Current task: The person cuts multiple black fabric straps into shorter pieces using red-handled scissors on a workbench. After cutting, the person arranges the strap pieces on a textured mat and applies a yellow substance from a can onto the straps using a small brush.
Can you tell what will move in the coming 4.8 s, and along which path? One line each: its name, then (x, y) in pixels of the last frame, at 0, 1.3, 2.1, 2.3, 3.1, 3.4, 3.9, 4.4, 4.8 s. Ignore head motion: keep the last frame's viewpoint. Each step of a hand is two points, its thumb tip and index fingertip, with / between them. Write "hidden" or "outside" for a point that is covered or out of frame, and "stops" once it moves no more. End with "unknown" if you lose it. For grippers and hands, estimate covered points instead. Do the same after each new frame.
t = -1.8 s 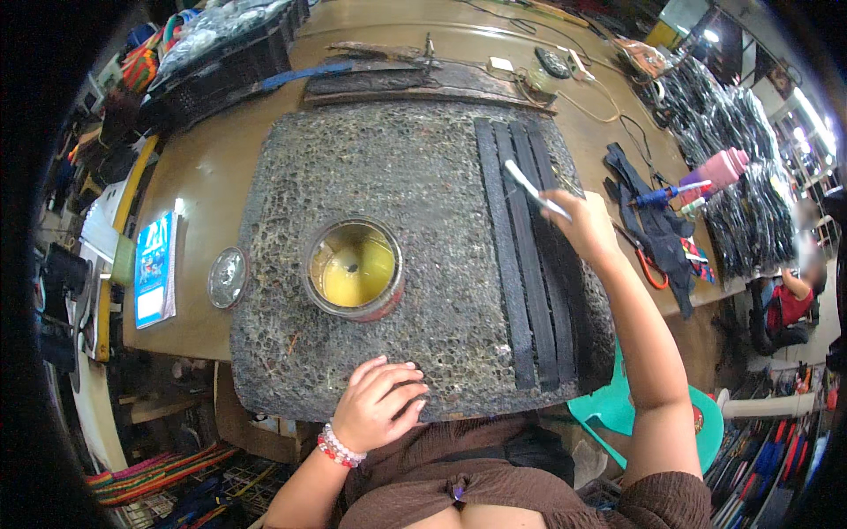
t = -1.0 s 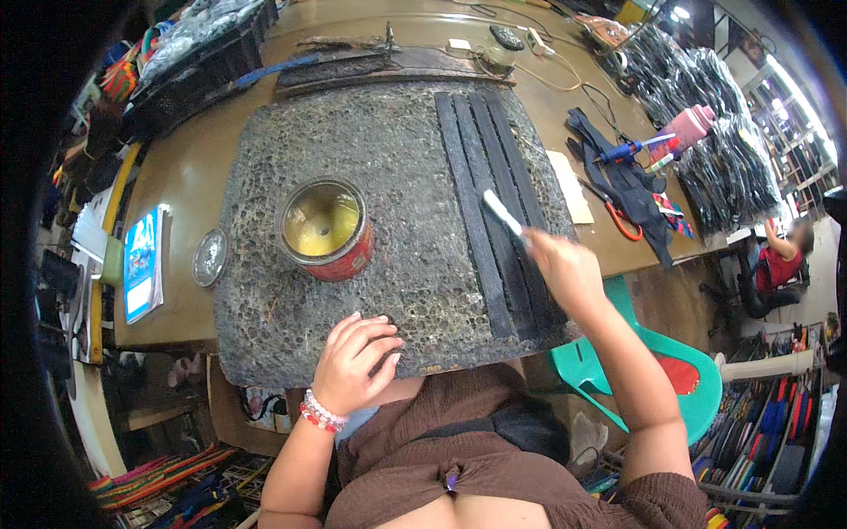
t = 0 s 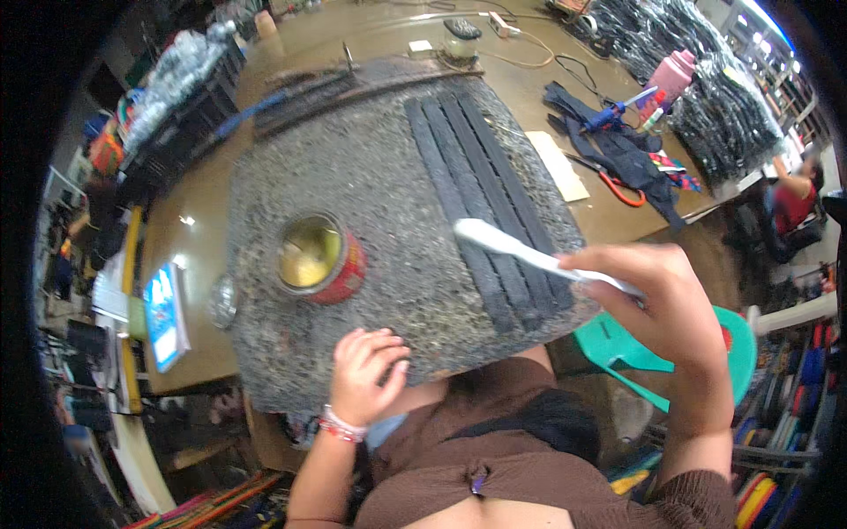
white toothbrush: (543, 261) (457, 98) (486, 117) (498, 159) (534, 248) (589, 332) (590, 331) (564, 269) (539, 218)
right hand: (582, 302)/(565, 276) (467, 105)/(473, 107) (501, 129)/(501, 123) (521, 174)/(519, 166) (557, 279)/(557, 268) (612, 358)/(608, 337) (616, 355)/(610, 338) (645, 317)/(635, 290) (341, 276)/(351, 259)

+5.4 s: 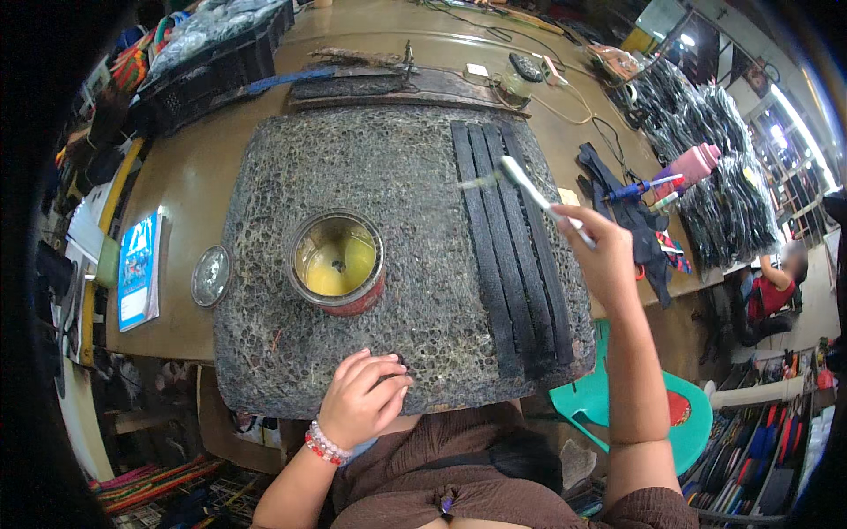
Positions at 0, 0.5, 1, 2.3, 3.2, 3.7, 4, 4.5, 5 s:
white toothbrush: (544, 202) (521, 135) (584, 262) (532, 203) (598, 314) (560, 263) (574, 351) (577, 343) (569, 309)
right hand: (560, 229)/(558, 214) (531, 145)/(532, 142) (609, 274)/(605, 268) (544, 218)/(544, 208) (623, 316)/(619, 317) (576, 290)/(576, 282) (591, 381)/(591, 370) (594, 374)/(593, 361) (579, 342)/(583, 331)

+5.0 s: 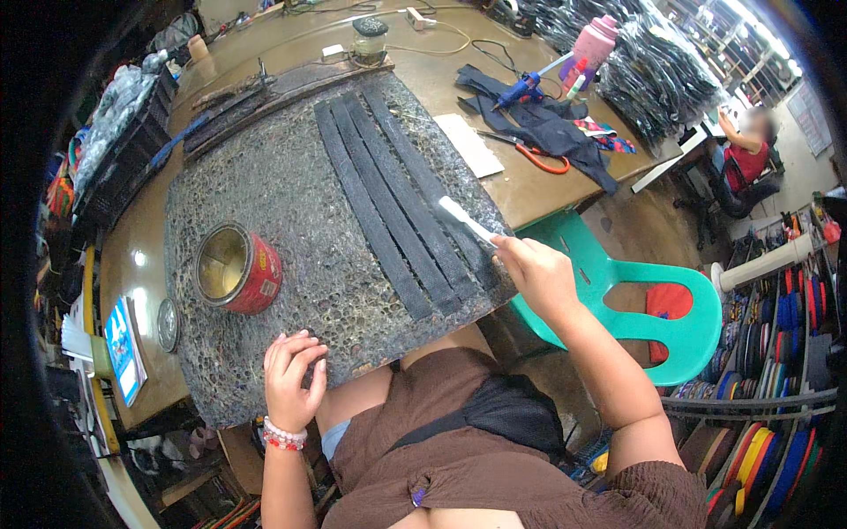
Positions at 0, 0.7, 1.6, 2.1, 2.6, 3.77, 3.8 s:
white toothbrush: (475, 226) (546, 218) (508, 148) (511, 148) (506, 145) stops
left hand: (320, 363)/(321, 352) (443, 326)/(445, 317) (490, 307)/(501, 290) (477, 289)/(480, 283) (469, 277)/(479, 276) stops
right hand: (501, 257)/(501, 245) (560, 258)/(553, 246) (520, 170)/(522, 162) (521, 167)/(522, 162) (516, 167)/(518, 161) (522, 162)/(523, 159) (521, 162)/(523, 158)

